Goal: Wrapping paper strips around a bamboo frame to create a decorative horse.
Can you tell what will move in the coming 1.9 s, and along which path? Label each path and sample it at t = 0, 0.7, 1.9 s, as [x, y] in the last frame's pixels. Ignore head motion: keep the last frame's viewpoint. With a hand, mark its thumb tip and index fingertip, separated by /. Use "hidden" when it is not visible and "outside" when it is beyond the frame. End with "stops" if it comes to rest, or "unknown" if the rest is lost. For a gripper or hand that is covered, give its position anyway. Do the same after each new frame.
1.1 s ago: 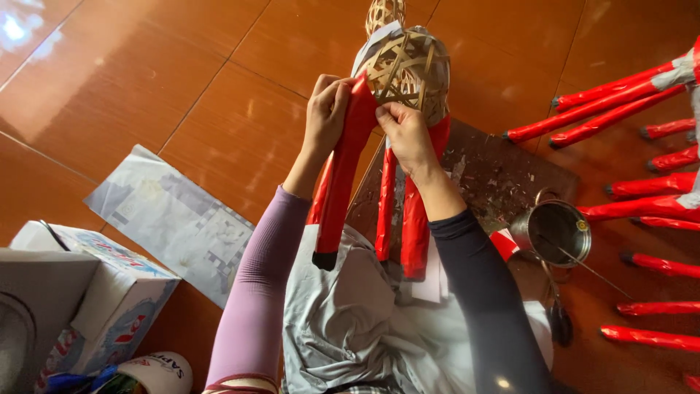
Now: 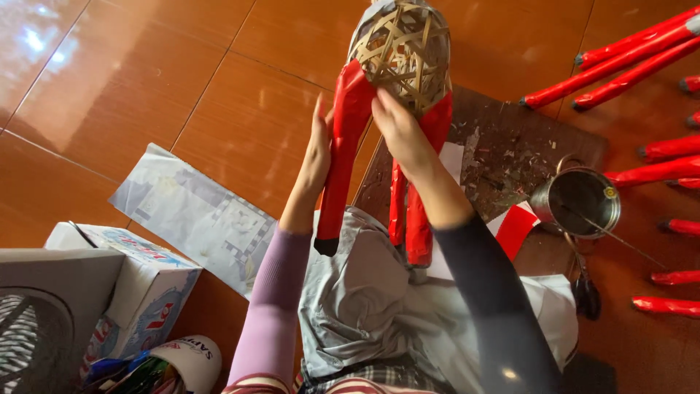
bamboo horse frame with red legs: [388, 109] [378, 110] [352, 106]
long white paper strip: [447, 181] [447, 181] [439, 198]
left hand: [318, 118]/[326, 96] [334, 221]/[312, 177] [419, 247]/[419, 251]
right hand: [380, 106]/[374, 95] [433, 248]/[440, 209] [432, 264]/[436, 259]

